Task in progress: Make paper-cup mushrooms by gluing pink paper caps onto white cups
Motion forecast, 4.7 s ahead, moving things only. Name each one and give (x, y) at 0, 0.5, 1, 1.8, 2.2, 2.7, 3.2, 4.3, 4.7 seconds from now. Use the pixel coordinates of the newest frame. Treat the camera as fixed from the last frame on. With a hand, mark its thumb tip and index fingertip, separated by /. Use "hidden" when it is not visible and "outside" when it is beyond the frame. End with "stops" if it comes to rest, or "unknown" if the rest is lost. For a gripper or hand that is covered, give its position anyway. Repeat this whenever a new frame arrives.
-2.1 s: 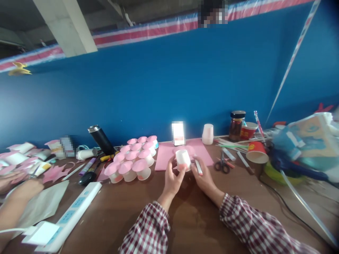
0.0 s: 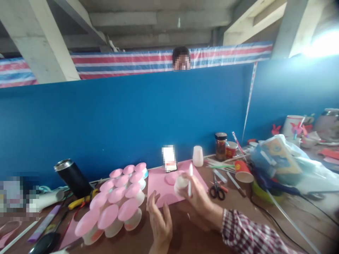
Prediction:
white paper cup stack: (182, 186) (198, 148) (198, 155) stops
white marker pen: (190, 180) (206, 138) (203, 147) (211, 149) (181, 186) (177, 195) (172, 194) (175, 195) (175, 195)
left hand: (164, 203)/(155, 192) (170, 203)/(164, 191) (171, 203)/(165, 191) (173, 202)/(173, 193) (170, 200)/(172, 195) (179, 201)/(181, 202) (172, 198)/(178, 201) stops
right hand: (184, 188)/(182, 176) (197, 146)/(199, 139) (197, 153)/(198, 146) (198, 153)/(205, 146) (183, 199)/(175, 193) (182, 208)/(176, 193) (218, 189)/(212, 182) (229, 192)/(220, 182) (232, 196)/(226, 189)

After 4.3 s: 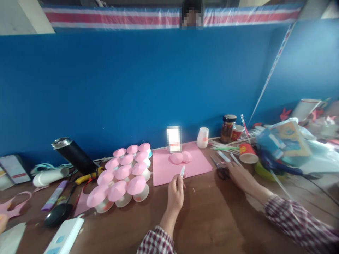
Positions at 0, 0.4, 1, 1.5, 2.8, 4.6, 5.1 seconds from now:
left hand: (181, 175)/(186, 179) (182, 175)/(186, 178) (182, 175)/(186, 182) (184, 177)/(186, 185) (182, 176)/(186, 185) (188, 180)/(190, 179) (188, 180)/(191, 179)
right hand: (233, 170)/(224, 162) (236, 174)/(230, 168) (239, 184)/(235, 183) (193, 164)/(192, 166) (190, 161)/(190, 166) unknown

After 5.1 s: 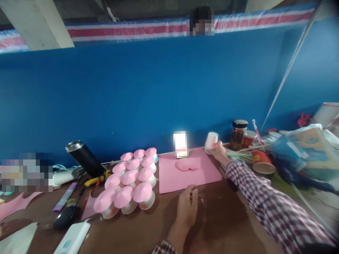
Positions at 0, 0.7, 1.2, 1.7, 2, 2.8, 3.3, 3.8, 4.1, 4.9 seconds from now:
white paper cup stack: (211, 143) (218, 138) (221, 145) (198, 176) (198, 174) (201, 194) (199, 201) stops
white paper cup: hidden hidden hidden hidden hidden (167, 181) (172, 172) (184, 171) (220, 136) (213, 148)
left hand: (196, 189)/(199, 188) (196, 190)/(200, 190) (194, 189)/(197, 186) (194, 188)/(198, 188) (192, 187)/(195, 192) (176, 186)/(173, 187) (173, 181)/(173, 181) (181, 181)/(182, 181) (178, 179)/(181, 180) (176, 179)/(181, 181)
right hand: (208, 149)/(216, 142) (213, 145)/(221, 142) (217, 154)/(216, 150) (196, 189)/(192, 177) (195, 186)/(193, 176) (203, 209)/(199, 184) (205, 183)/(201, 165) (189, 181)/(186, 162) (216, 140)/(224, 134) (215, 152)/(218, 146)

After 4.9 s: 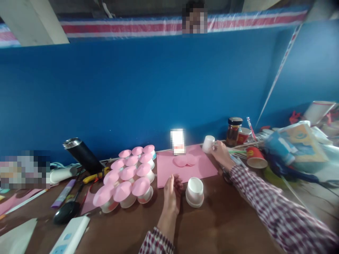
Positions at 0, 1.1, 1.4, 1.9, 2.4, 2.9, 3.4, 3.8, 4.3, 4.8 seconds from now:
white paper cup stack: (195, 192) (202, 181) (202, 181) (201, 179) (201, 179) stops
left hand: (173, 173)/(178, 175) (200, 192)/(191, 178) (201, 192)/(190, 176) (201, 191)/(189, 176) (201, 191)/(189, 177) (200, 189)/(189, 176) (198, 188)/(187, 176) (196, 188)/(188, 175) (195, 189)/(186, 176) (197, 189)/(189, 176)
right hand: (211, 148)/(214, 142) (206, 175)/(202, 169) (206, 175)/(201, 169) (201, 185)/(202, 165) (200, 184)/(206, 162) (201, 183)/(207, 162) (201, 183)/(206, 162) (201, 182)/(209, 161) stops

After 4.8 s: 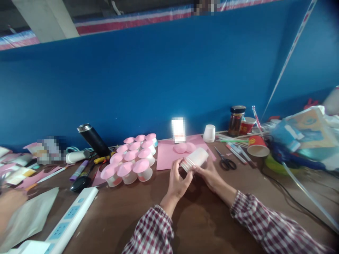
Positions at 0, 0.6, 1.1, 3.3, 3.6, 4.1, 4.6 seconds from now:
white paper cup stack: (197, 159) (198, 158) (210, 151) (195, 167) (196, 168) (204, 180) (204, 180)
white paper cup stack: hidden hidden (185, 164) (179, 168) (179, 169) (182, 170) (186, 174)
left hand: (191, 171)/(184, 159) (192, 171)/(183, 159) (185, 170)/(179, 159) (184, 179)/(174, 165) (187, 179)/(176, 164) (189, 180)/(179, 166) (193, 185)/(183, 168)
right hand: (195, 165)/(205, 147) (195, 162)/(207, 146) (203, 155)/(221, 142) (191, 176)/(197, 150) (195, 165)/(199, 148) (214, 161)/(211, 155) (221, 165)/(218, 158)

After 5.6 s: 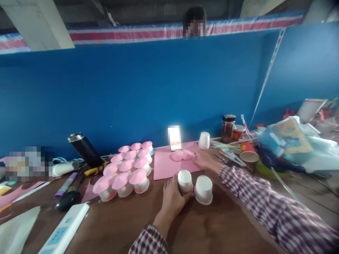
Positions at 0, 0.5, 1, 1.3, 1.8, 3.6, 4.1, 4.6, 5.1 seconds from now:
pink paper cap: (188, 155) (188, 154) (195, 155) stops
blue and white glue stick: hidden hidden hidden hidden hidden (236, 206) (220, 177) (217, 166) (218, 173)
left hand: (192, 194)/(182, 176) (192, 191)/(183, 174) (191, 191)/(180, 173) (188, 188)/(178, 172) (187, 188)/(178, 172) (158, 233)/(158, 227) (170, 205)/(168, 198) (163, 192)/(162, 185) (171, 196)/(170, 195)
right hand: (193, 158)/(191, 153) (188, 157)/(187, 150) (197, 161)/(197, 153) (206, 177)/(202, 171) unknown

